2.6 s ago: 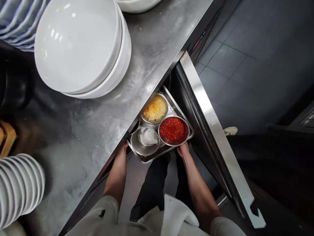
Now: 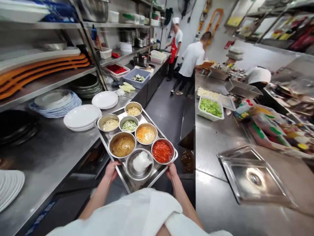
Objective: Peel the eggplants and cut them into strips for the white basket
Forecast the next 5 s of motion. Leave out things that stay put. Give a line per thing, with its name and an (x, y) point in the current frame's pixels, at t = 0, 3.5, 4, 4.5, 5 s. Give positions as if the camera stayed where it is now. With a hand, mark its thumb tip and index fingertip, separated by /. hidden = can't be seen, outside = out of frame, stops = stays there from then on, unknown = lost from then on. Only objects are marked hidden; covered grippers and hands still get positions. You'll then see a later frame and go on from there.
steel tray with condiment bowls: (135, 141) (206, 73) (213, 71) hidden hidden
left hand: (122, 166)/(121, 160) (205, 70)/(205, 71) unknown

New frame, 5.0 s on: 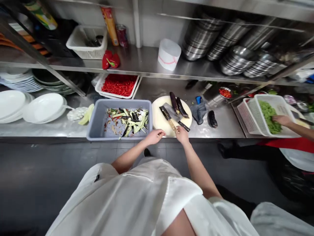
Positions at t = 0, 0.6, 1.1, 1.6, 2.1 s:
wooden-handled cleaver: (167, 115) (194, 112) (214, 106) (161, 108) (126, 103)
long eggplant: (174, 102) (175, 101) (173, 103) (133, 98) (114, 104)
left hand: (163, 134)/(166, 135) (173, 101)/(171, 98) (181, 97)/(176, 94) (132, 94)/(135, 95) (117, 102)/(116, 101)
right hand: (175, 131)/(175, 129) (188, 126)/(189, 128) (199, 123)/(200, 126) (157, 124)/(160, 127) (128, 117)/(134, 120)

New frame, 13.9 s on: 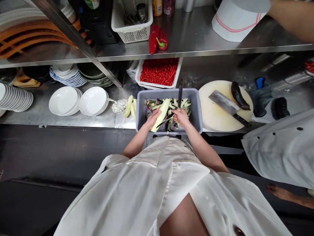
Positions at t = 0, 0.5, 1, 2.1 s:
wooden-handled cleaver: hidden (163, 104) (165, 110) (247, 91)
long eggplant: (161, 114) (154, 111) (151, 109) hidden
left hand: (162, 112)/(162, 107) (152, 118)/(154, 109) (149, 115)/(151, 106) unknown

